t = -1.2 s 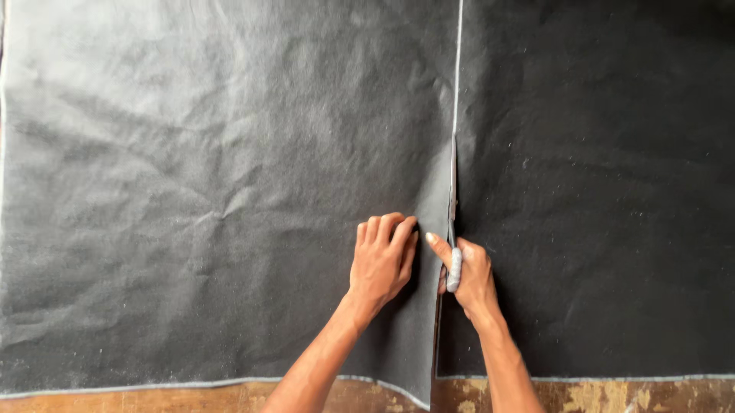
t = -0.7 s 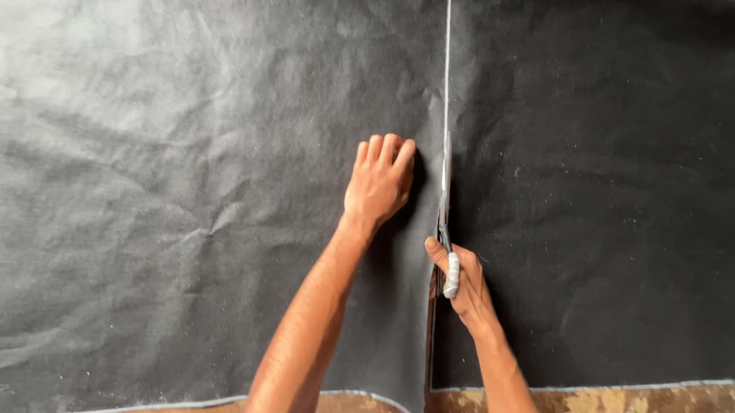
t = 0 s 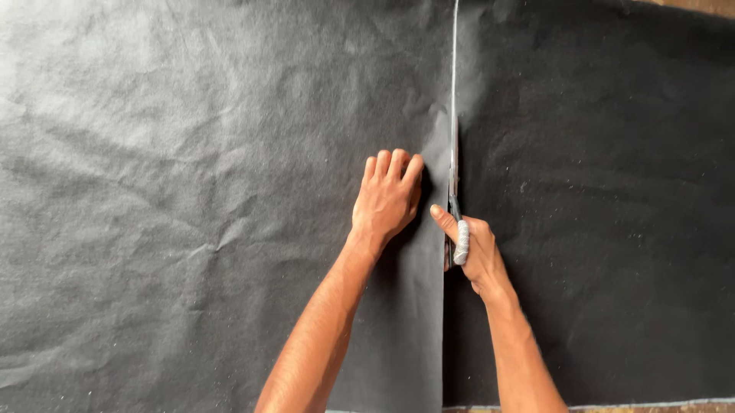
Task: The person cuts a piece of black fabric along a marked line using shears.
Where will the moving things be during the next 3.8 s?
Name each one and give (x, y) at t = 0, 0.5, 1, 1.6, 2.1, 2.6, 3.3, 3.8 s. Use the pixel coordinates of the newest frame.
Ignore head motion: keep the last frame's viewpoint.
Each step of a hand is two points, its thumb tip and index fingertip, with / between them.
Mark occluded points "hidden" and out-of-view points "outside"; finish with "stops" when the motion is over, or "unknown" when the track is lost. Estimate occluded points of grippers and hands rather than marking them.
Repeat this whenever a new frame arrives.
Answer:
metal shears with cloth-wrapped handle: (454, 195) (453, 171) (453, 142) (455, 116) (456, 94) (455, 71) (457, 39) (462, 41)
right hand: (433, 212)/(452, 246) (433, 186)/(443, 220) (436, 156)/(444, 190) (437, 134)/(446, 164) (435, 109)/(443, 141) (438, 84)/(446, 120) (446, 46)/(450, 87) (463, 50)/(457, 92)

